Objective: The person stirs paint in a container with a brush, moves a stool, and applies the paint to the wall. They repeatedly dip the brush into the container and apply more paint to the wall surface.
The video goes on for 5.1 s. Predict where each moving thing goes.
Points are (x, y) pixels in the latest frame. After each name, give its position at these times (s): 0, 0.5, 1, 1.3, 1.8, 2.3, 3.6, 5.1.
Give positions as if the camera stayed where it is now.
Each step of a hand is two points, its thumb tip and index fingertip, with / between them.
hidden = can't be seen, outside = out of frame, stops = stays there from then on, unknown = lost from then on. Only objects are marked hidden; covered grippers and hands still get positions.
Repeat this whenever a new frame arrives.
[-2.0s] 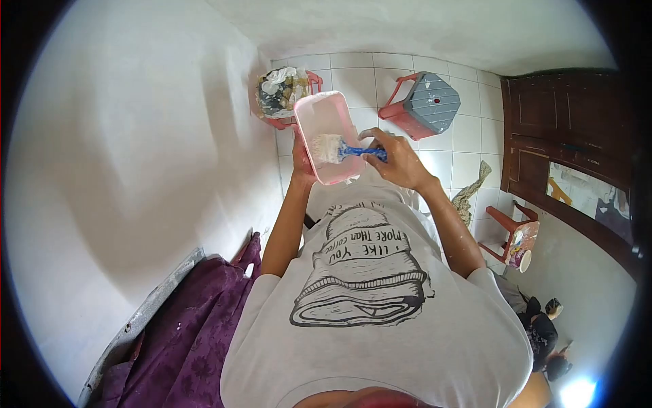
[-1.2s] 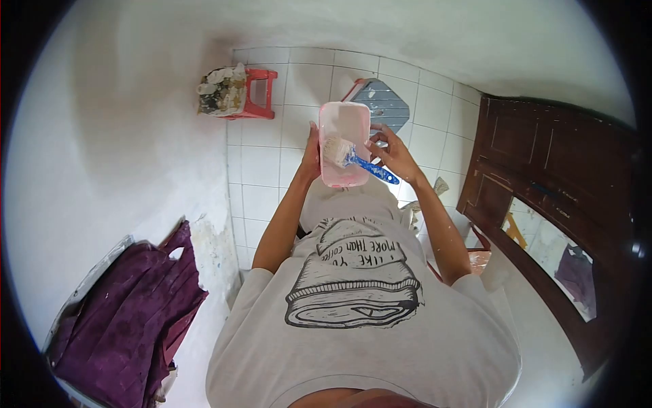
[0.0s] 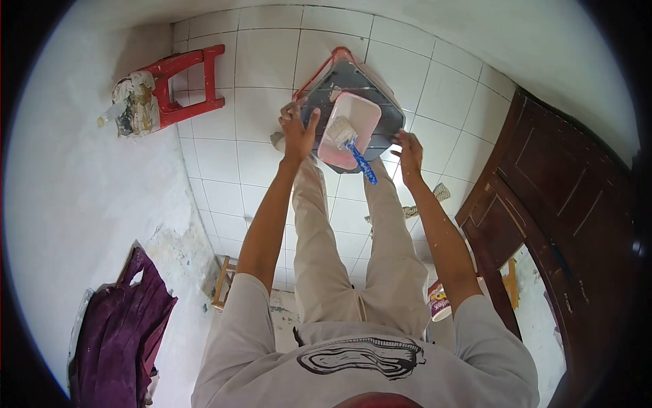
pink plastic paint container: (348, 131) (348, 131) (348, 131) (348, 131) (348, 131) (348, 131) (123, 224) hidden
grey-topped red plastic stool: (347, 112) (349, 116) (294, 100) (254, 92) (243, 97) (233, 101) hidden hidden
left hand: (319, 111)/(305, 99) (314, 89)/(308, 91) (227, 113)/(238, 113) (188, 105)/(200, 102) (179, 101)/(194, 99) (175, 102)/(186, 102) (112, 231)/(119, 206) unknown
right hand: (400, 134)/(395, 133) (405, 127)/(385, 124) (330, 74)/(331, 80) (269, 60)/(279, 72) (256, 70)/(269, 77) (247, 82)/(262, 85) (135, 241)/(135, 229) unknown

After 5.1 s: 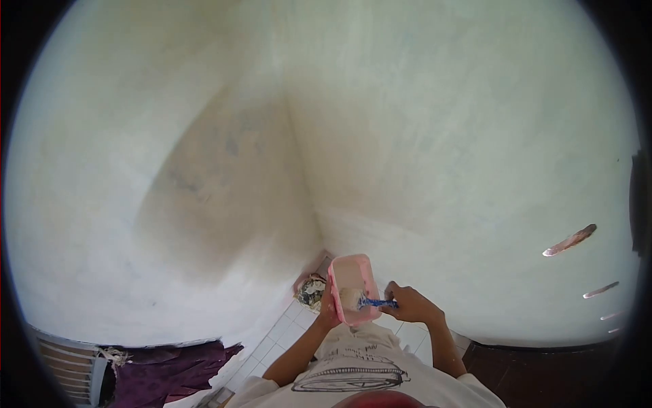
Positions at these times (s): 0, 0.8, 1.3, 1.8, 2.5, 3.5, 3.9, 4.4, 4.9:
pink plastic paint container: (354, 289) (361, 253) (358, 248) (346, 245) (359, 247) (346, 268) (341, 260) (347, 253) (337, 233)
blue-handled paintbrush: (367, 302) (367, 269) (363, 265) (370, 253) (366, 264) (364, 280) (362, 271) (361, 269) (349, 257)
left hand: (328, 276)/(352, 271) (337, 238)/(362, 236) (332, 235)/(360, 233) (319, 228)/(352, 224) (328, 231)/(363, 230) (316, 257)/(337, 249) (311, 250)/(335, 244) (316, 241)/(345, 238) (306, 225)/(339, 222)
right hand: (384, 307)/(389, 297) (389, 269)/(377, 259) (383, 269)/(375, 258) (385, 264)/(380, 251) (385, 274)/(379, 262) (386, 283)/(381, 272) (381, 271)/(376, 262) (378, 266)/(369, 259) (362, 252)/(353, 241)

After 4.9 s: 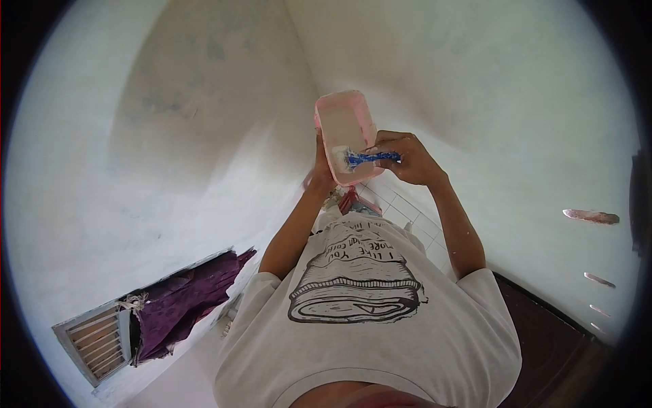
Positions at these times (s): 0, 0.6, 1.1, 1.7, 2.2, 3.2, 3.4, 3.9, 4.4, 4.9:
pink plastic paint container: (348, 138) (331, 128) (325, 128) (329, 125) (319, 124) (297, 145) stops
blue-handled paintbrush: (362, 158) (353, 133) (349, 137) (335, 136) (326, 136) hidden hidden hidden outside hidden
left hand: (312, 129)/(352, 124) (295, 119)/(328, 109) (292, 114)/(328, 108) (292, 116)/(327, 105) (283, 117)/(322, 104) (266, 146)/(291, 129) (267, 145)/(293, 129) (262, 148)/(286, 130) stops
right hand: (377, 164)/(367, 152) (378, 140)/(370, 127) (371, 138)/(364, 131) (360, 132)/(348, 129) (358, 141)/(339, 131) unknown

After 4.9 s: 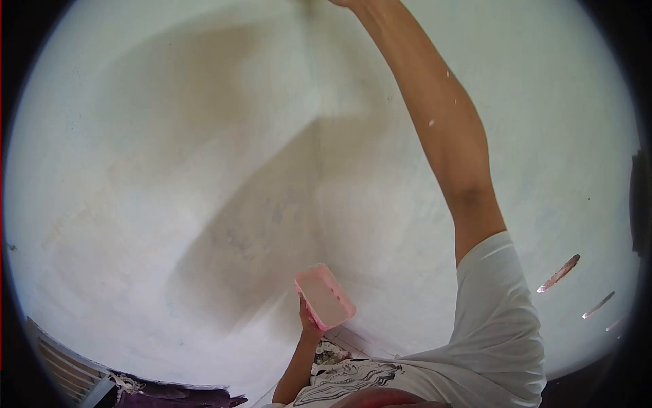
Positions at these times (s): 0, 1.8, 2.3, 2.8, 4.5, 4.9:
pink plastic paint container: (325, 297) (339, 308) (340, 306) (338, 302) (326, 298) (324, 298)
blue-handled paintbrush: hidden (341, 184) (351, 127) (364, 42) hidden hidden
left hand: (297, 293)/(319, 283) (311, 302)/(336, 293) (312, 304)/(332, 289) (311, 297)/(336, 285) (302, 294)/(324, 280) (298, 295)/(320, 282)
right hand: outside (335, 177)/(328, 181) outside (356, 44)/(367, 50) outside (339, 86)/(334, 87)

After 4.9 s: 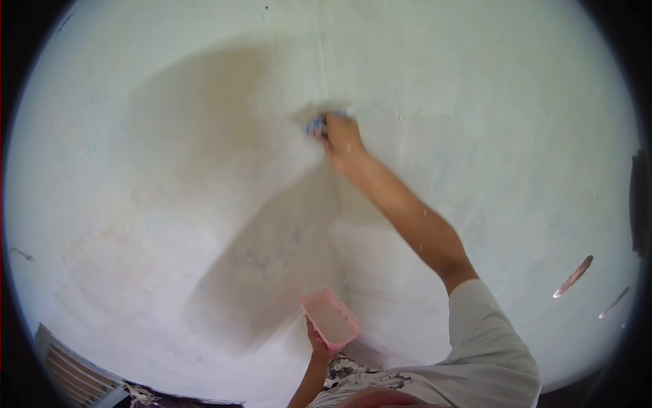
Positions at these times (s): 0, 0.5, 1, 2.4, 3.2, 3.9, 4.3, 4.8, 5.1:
pink plastic paint container: (330, 318) (330, 318) (329, 318) (333, 319) (361, 346) (359, 373) (347, 386) (349, 398) (357, 390)
blue-handled paintbrush: hidden hidden hidden (358, 283) (379, 372) (377, 373) (342, 407) stops
left hand: (305, 316)/(327, 303) (305, 315)/(324, 303) (302, 320)/(321, 303) (309, 315)/(329, 305) (336, 339)/(357, 334) (346, 368)/(361, 365) (332, 378)/(347, 376) (339, 389)/(352, 390) (351, 383)/(361, 385)
right hand: (322, 113)/(317, 114) (305, 90)/(303, 95) outside (356, 290)/(352, 288) (387, 351)/(388, 336) (372, 382)/(375, 372) (380, 392)/(382, 387) (391, 406)/(390, 407) (398, 396)/(400, 397)

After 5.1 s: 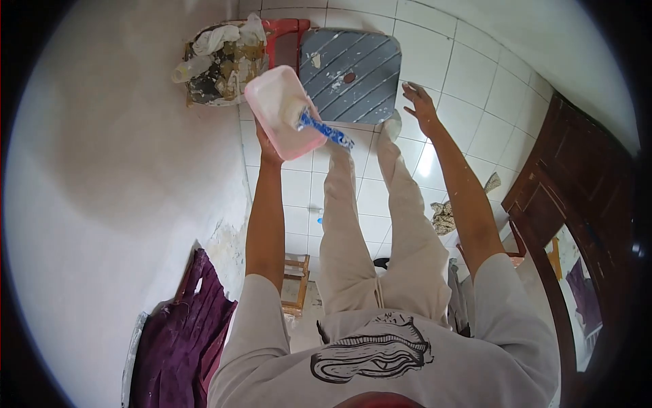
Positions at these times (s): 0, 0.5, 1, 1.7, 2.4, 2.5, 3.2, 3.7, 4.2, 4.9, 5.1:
pink plastic paint container: (285, 112) (282, 108) (278, 138) (237, 172) (154, 346) (149, 328) hidden hidden hidden hidden hidden
blue-handled paintbrush: (311, 122) (311, 122) (311, 122) (311, 122) (311, 122) (286, 148) outside hidden hidden hidden hidden
grey-topped red plastic stool: (349, 78) (349, 81) (342, 108) (334, 118) (312, 152) stops
left hand: (253, 107)/(290, 90) (248, 108)/(276, 94) (244, 137)/(268, 123) (207, 159)/(240, 136) (127, 345)/(127, 316) (125, 332)/(121, 292) unknown
right hand: (404, 85)/(408, 83) (387, 82)/(396, 78) (379, 113)/(385, 105) (364, 143)/(390, 129) outside/(225, 380) outside unknown

